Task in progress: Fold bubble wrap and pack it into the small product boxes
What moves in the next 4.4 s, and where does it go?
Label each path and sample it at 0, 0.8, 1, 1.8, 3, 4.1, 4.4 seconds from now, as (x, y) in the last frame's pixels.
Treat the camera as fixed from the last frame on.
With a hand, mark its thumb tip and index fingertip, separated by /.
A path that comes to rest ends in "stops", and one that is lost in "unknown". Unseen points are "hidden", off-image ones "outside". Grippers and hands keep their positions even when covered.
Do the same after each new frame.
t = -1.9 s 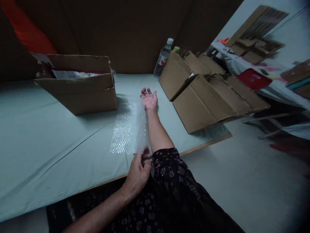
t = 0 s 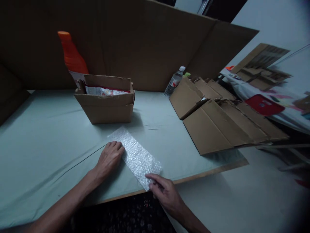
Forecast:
bubble wrap sheet: (136, 157) (139, 152) (139, 151) (136, 146) (138, 151) (134, 156) (133, 158)
left hand: (120, 151)/(124, 155) (119, 179)/(136, 170) (128, 178)/(137, 175) (129, 171)/(135, 158) (130, 160)/(133, 153) (133, 156)/(131, 149) (133, 159)/(132, 152)
right hand: (149, 184)/(143, 176) (137, 192)/(134, 182) (139, 187)/(135, 176) (142, 168)/(135, 165) (144, 164)/(139, 159) (138, 158)/(136, 155) (138, 159)/(136, 152)

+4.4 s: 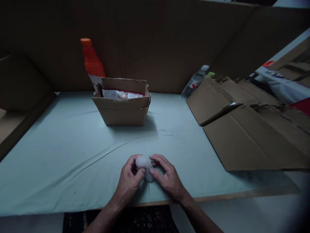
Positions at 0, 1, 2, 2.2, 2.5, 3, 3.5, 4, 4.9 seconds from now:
bubble wrap sheet: (145, 167) (141, 169) (136, 166) (137, 165) (136, 165) (128, 162) (134, 151) (142, 100) (125, 91)
left hand: (145, 168)/(144, 159) (139, 174)/(139, 171) (133, 171)/(137, 166) (133, 171)/(137, 166) (133, 171)/(137, 166) (123, 166)/(128, 161) (113, 144)/(116, 137) (100, 105)/(105, 101) (100, 116)/(105, 114)
right hand: (150, 168)/(148, 160) (145, 158)/(144, 155) (141, 156)/(141, 154) (141, 155)/(142, 153) (140, 156)/(141, 153) (133, 154)/(135, 154) (140, 142)/(142, 142) (155, 97)/(158, 90) (131, 87)/(129, 86)

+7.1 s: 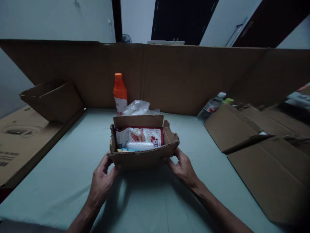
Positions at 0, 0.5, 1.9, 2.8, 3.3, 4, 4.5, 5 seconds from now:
cardboard box with snack packets: (141, 148) (129, 152) outside (53, 127) stops
cardboard box with white carton: (271, 175) (271, 175) (271, 175) (271, 175) (271, 175) (290, 184) (247, 184) (162, 167)
left hand: (119, 161)/(117, 152) (109, 168)/(106, 158) (11, 152)/outside (94, 182)/(94, 172) (134, 183)/(134, 173) (148, 173)/(149, 168) (142, 178)/(142, 169) (131, 182)/(127, 167)
right hand: (163, 154)/(163, 145) (157, 160)/(157, 148) (46, 153)/(44, 136) (99, 179)/(97, 173) (160, 173)/(157, 167) outside (261, 184)/(253, 180) (229, 178)/(228, 166)

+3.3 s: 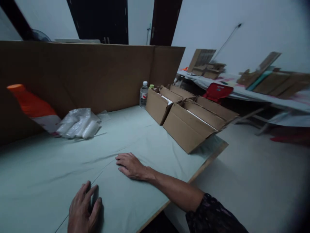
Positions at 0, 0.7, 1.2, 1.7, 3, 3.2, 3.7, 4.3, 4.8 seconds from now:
cardboard box with white carton: (189, 127) (187, 127) (167, 141) (119, 164) (109, 141) (111, 141) (111, 141) (109, 135) (100, 138)
bubble wrap sheet: hidden hidden hidden hidden hidden hidden (60, 124) (53, 190) (73, 197)
left hand: (96, 198)/(96, 187) (107, 178)/(108, 172) (97, 189)/(98, 179) (82, 204)/(77, 190) (80, 169)/(83, 159) (62, 150)/(66, 146) (55, 131)/(54, 132) (46, 220)/(46, 218) outside/(61, 219)
right hand: (119, 170)/(116, 166) (187, 119)/(189, 111) (164, 139)/(163, 138) (148, 146)/(143, 139) (123, 148)/(124, 143) (124, 148)/(124, 143) (125, 148)/(126, 144) (121, 149)/(123, 142) (119, 162)/(115, 159)

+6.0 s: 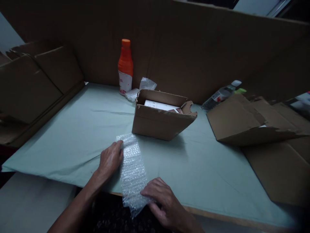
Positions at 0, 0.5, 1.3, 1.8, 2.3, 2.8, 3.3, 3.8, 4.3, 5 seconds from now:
bubble wrap sheet: (132, 173) (118, 149) (120, 144) (118, 144) (116, 140) (117, 139) (118, 138) (116, 137) (116, 145) (116, 145)
left hand: (121, 152)/(124, 145) (105, 123)/(108, 117) (119, 136)/(122, 128) (116, 147)/(120, 142) (106, 157)/(107, 147) (109, 153)/(110, 146) (109, 157)/(110, 150) (112, 164)/(117, 156) (113, 163)/(116, 158) (109, 169)/(113, 165)
right hand: (151, 200)/(140, 196) (138, 184)/(125, 177) (125, 171)/(118, 167) (122, 172)/(117, 170) (120, 158)/(115, 153) (125, 155)/(121, 147) (126, 165)/(121, 163) (126, 161)/(120, 159) (127, 161)/(123, 157) (123, 167)/(119, 166)

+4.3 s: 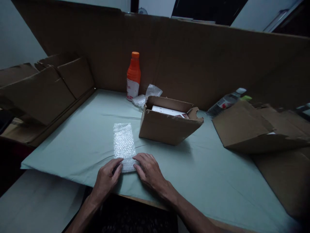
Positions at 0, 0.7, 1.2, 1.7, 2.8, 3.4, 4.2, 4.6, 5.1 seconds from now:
left hand: (121, 165)/(124, 160) (118, 171)/(121, 167) (120, 161)/(122, 158) (119, 167)/(121, 163) (119, 164)/(122, 157) (120, 163)/(121, 158) (120, 160)/(121, 156) (120, 161)/(119, 153) (120, 157)/(120, 153)
right hand: (135, 164)/(131, 160) (131, 170)/(127, 168) (131, 167)/(127, 162) (132, 165)/(128, 160) (134, 162)/(129, 155) (135, 162)/(131, 154) (134, 164)/(129, 153) (133, 163)/(129, 157) (134, 163)/(130, 155)

